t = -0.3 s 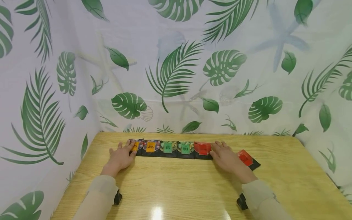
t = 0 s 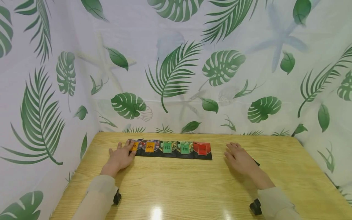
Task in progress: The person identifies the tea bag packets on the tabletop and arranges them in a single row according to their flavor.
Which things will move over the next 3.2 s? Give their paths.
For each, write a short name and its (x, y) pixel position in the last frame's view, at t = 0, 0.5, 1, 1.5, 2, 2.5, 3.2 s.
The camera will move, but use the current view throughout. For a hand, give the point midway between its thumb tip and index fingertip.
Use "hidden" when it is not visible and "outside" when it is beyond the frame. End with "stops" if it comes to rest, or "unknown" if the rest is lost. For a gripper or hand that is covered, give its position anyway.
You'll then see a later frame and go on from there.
red and black tea bag packet: (245, 160) (244, 161) (240, 159) (235, 157) (226, 155) (223, 154) (221, 153)
right hand: (226, 145) (248, 153) (242, 155) (232, 151) (224, 149) (223, 148) (221, 147)

